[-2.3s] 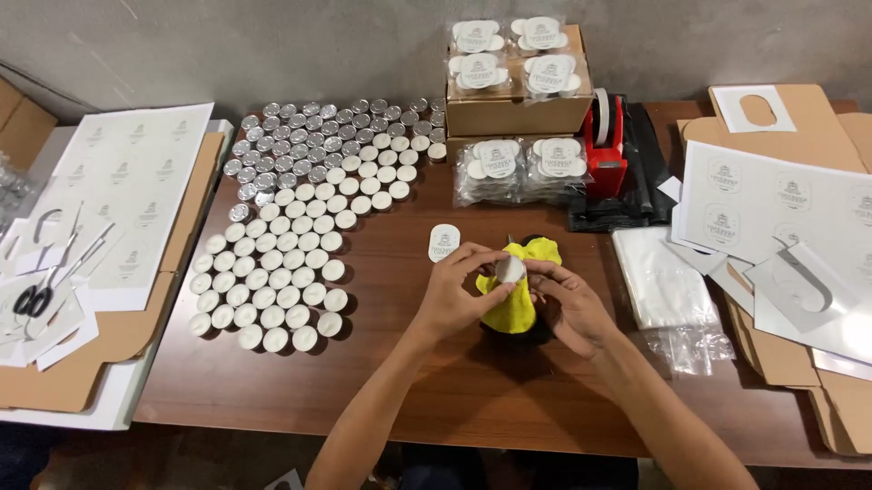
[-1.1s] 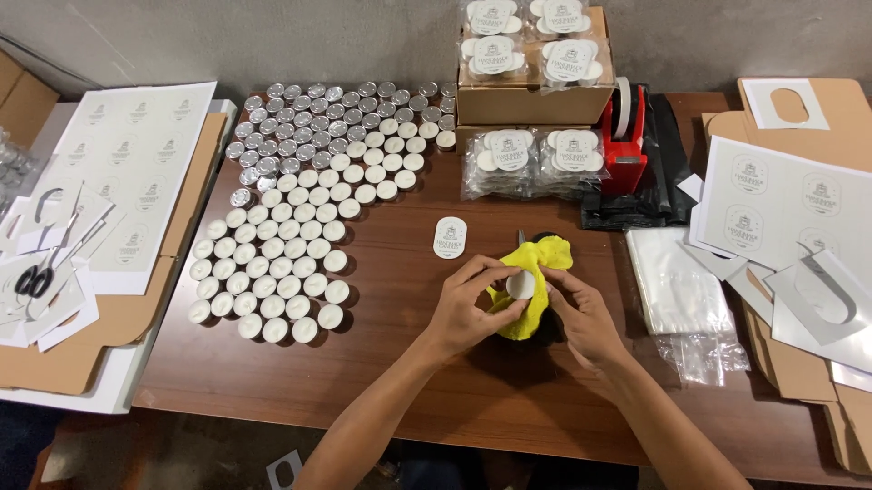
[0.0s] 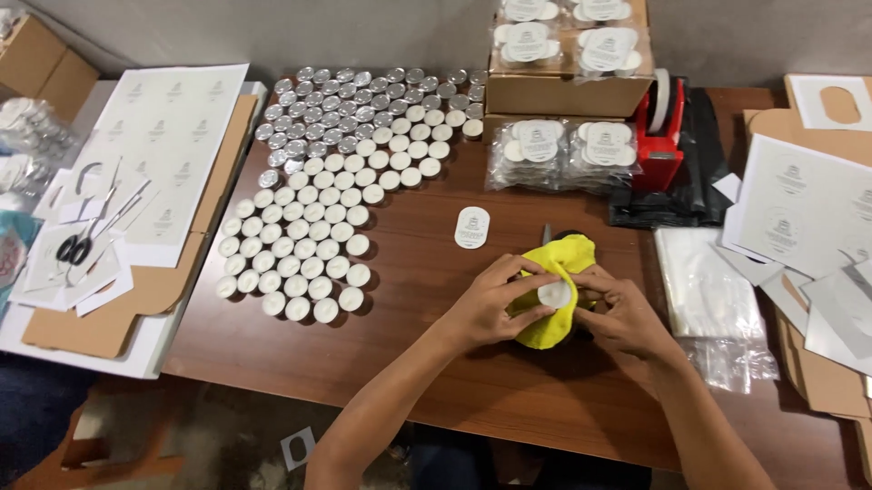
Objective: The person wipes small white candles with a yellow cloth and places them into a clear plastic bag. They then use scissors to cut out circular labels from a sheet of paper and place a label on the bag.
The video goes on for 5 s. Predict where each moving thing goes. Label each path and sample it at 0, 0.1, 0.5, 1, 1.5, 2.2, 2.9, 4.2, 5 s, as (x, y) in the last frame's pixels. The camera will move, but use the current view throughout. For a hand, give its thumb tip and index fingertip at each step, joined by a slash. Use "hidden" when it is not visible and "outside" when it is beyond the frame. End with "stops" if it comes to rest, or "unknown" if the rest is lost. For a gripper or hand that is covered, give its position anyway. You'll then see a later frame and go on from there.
white tealight candle: (553, 293) (550, 287) (550, 291) (540, 277) (439, 217) stops
white tealight candle: (350, 298) (350, 298) (350, 298) (350, 298) (350, 298) (356, 275) (521, 277) (564, 285) (556, 283)
left hand: (555, 306)/(560, 278) (549, 300)/(554, 270) (549, 304)/(554, 276) (541, 299)/(540, 264) (445, 224)/(430, 214) (373, 275)/(349, 289) (523, 296)/(520, 261) (563, 300)/(573, 270) (557, 298)/(564, 266)
right hand: (558, 318)/(550, 277) (570, 307)/(561, 287) (562, 310)/(554, 273) (585, 289)/(577, 274) (595, 286)/(593, 269) (587, 288)/(586, 270) (570, 288)/(562, 270) (566, 306)/(549, 271) (581, 294)/(570, 271)

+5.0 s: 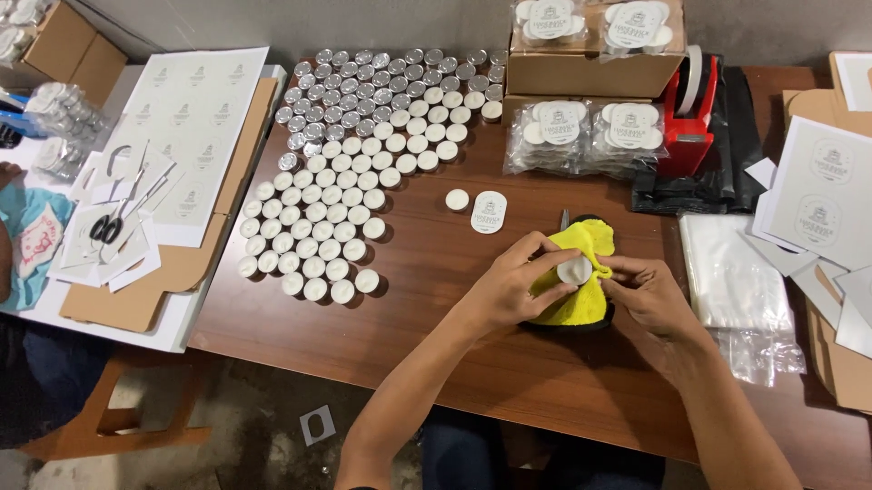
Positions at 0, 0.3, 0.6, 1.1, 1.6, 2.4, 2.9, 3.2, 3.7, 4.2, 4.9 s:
white tealight candle: (574, 269) (575, 271) (576, 273) (575, 273) (444, 220) (464, 218) stops
white tealight candle: (373, 227) (373, 227) (373, 227) (373, 227) (373, 227) (371, 226) (378, 227) (504, 247) (582, 277) (573, 274) (569, 272)
left hand: (575, 285)/(582, 252) (577, 286)/(583, 253) (576, 286)/(582, 255) (574, 287)/(582, 256) (451, 232)/(443, 210) (385, 226)/(360, 228) (386, 230)/(369, 224) (516, 271)/(500, 216) (575, 294)/(598, 253) (569, 291)/(581, 254) (563, 287)/(575, 254)
right hand: (600, 282)/(589, 258) (596, 285)/(584, 254) (595, 286)/(583, 255) (600, 280)/(587, 253) (608, 265)/(599, 248) (603, 272)/(597, 251) (594, 276)/(585, 256) (592, 275)/(584, 250) (587, 292)/(577, 254) stops

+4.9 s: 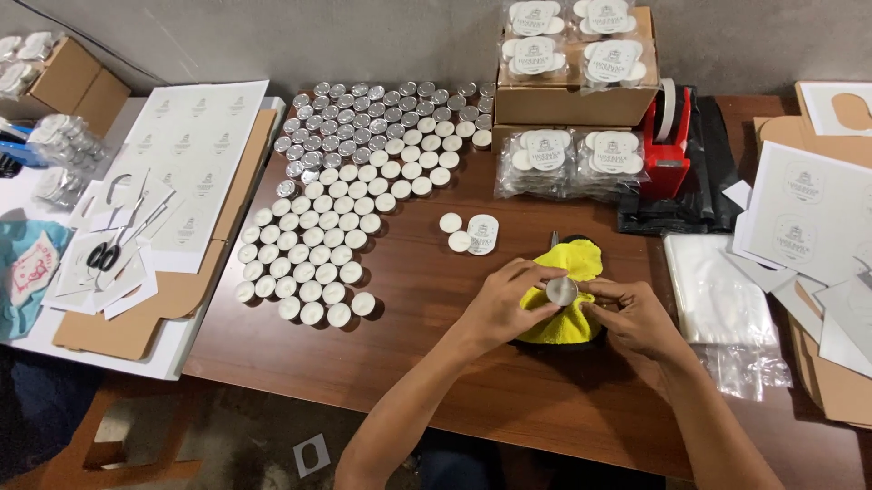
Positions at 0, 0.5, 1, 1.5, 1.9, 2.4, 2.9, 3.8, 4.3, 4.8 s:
white tealight candle: (561, 290) (510, 249) (519, 250) stops
white tealight candle: (362, 304) (362, 304) (362, 304) (368, 302) (372, 301) (388, 299) (565, 286) (553, 297) (561, 302) (559, 303)
yellow cloth with dark edge: (563, 294) (571, 285) (596, 284) (598, 290) (592, 291) (576, 295) (582, 300) (571, 292) stops
left hand: (556, 305)/(566, 273) (508, 263)/(509, 227) (525, 264)/(515, 225) (396, 284)/(370, 283) (363, 316)/(350, 309) (392, 310)/(378, 308) (574, 304)/(574, 271) (554, 312)/(559, 284) stops
right hand: (582, 306)/(570, 284) (611, 282)/(603, 262) (641, 283)/(641, 264) (639, 286)/(639, 267) (630, 287)/(628, 268) (601, 300)/(595, 278) (576, 307)/(572, 264) (571, 310)/(568, 278) stops

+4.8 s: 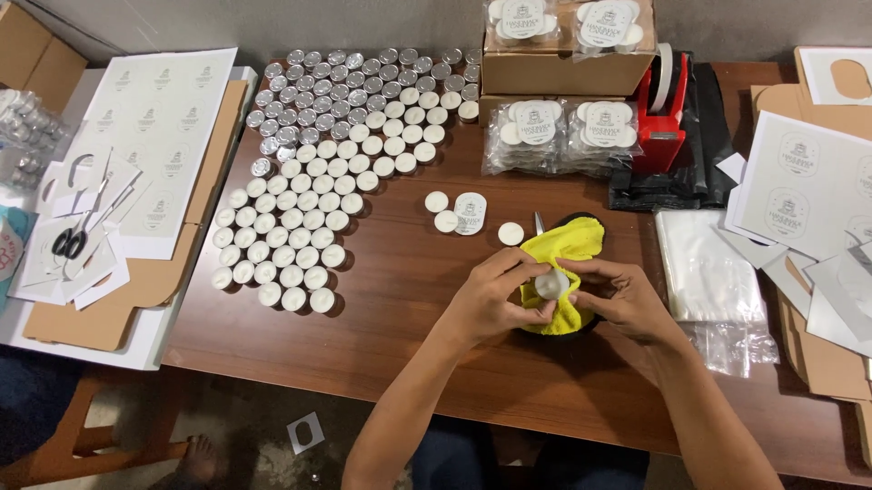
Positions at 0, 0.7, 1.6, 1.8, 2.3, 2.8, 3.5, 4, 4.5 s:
white tealight candle: (550, 284) (489, 254) stops
yellow cloth with dark edge: (561, 274) (589, 278) outside (820, 439) (834, 419) (806, 440) stops
clear plastic bag: hidden hidden hidden hidden hidden (794, 397) (544, 309) (491, 265) (508, 257)
left hand: (553, 295)/(554, 266) (493, 268)/(477, 253) (505, 244)/(493, 233) (501, 241)/(489, 233) (532, 260)/(528, 250) (673, 352)/(703, 322) (530, 318)/(530, 306) (472, 262)/(474, 254) (494, 251)/(498, 244)
right hand: (564, 294)/(557, 262) (561, 329)/(569, 259) outside (779, 431)/(832, 428) (740, 380)/(767, 376) (822, 440)/(832, 425) (593, 311)/(603, 289) (556, 251)/(552, 246) (561, 258)/(571, 253)

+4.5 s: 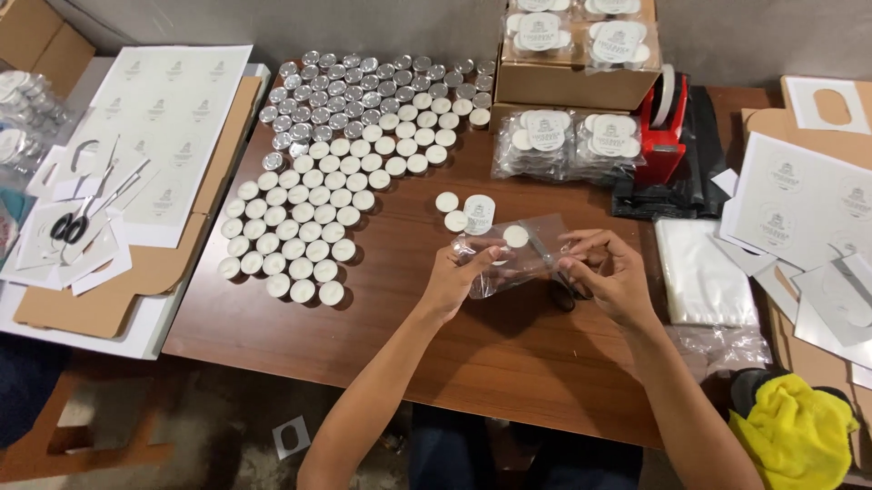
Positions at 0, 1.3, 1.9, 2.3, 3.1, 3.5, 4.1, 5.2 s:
clear plastic bag: (515, 255) (520, 265) (526, 291) (536, 274) (509, 269) (509, 269) (448, 221) (497, 251)
left hand: (503, 247)/(505, 241) (508, 258)/(511, 244) (513, 265)/(524, 261) (493, 274)/(497, 222) (480, 245)/(503, 221) (489, 242)/(520, 226) (412, 199)/(444, 182) (472, 236)/(495, 224)
right hand: (565, 257)/(574, 252) (576, 264)/(567, 269) (559, 289)/(531, 272) (542, 270)/(525, 264) (533, 291)/(524, 299) (523, 293)/(508, 280) (521, 256)/(526, 223) (523, 262)/(534, 250)

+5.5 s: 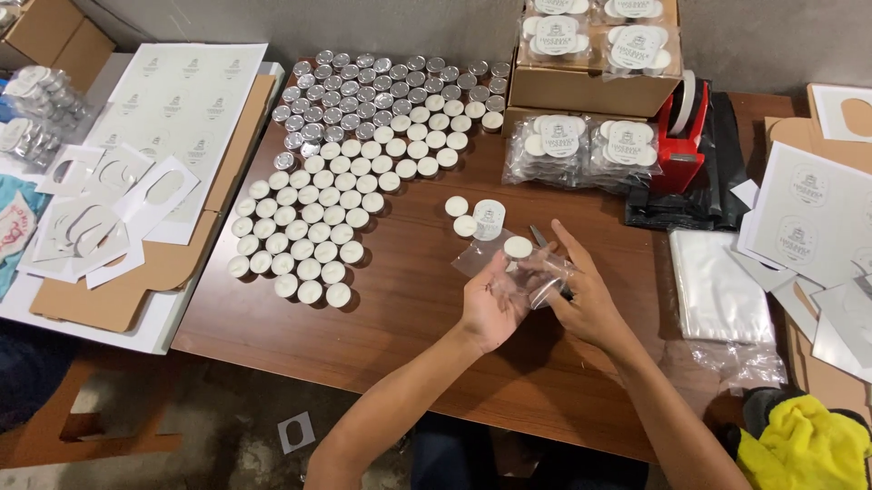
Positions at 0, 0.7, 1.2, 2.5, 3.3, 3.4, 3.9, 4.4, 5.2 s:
white tealight candle: (518, 248) (463, 223) (470, 227) (509, 243) (502, 241) (500, 244) (518, 243) (517, 260) (488, 248)
white tealight candle: hidden hidden hidden (548, 252) (531, 249) (528, 247) (550, 250) (547, 264) (514, 236)
clear plastic bag: (515, 265) (483, 245) (499, 248) (533, 266) (527, 268) (528, 269) (556, 269) (557, 277) (530, 252)
left hand: (494, 247)/(525, 246) (466, 232)/(485, 211) (483, 241)/(498, 226) (530, 269)/(538, 257) (527, 265)/(518, 251) (525, 262)/(507, 253) (502, 252)/(533, 246) (525, 254)/(536, 255) (479, 232)/(502, 224)
right hand: (545, 284)/(524, 262) (574, 252)/(569, 241) (537, 279)/(545, 257) (546, 275)/(562, 245) (568, 264)/(557, 256) (568, 266)/(553, 256) (595, 265)/(571, 249) (597, 263)/(572, 249) (602, 244)/(584, 239)

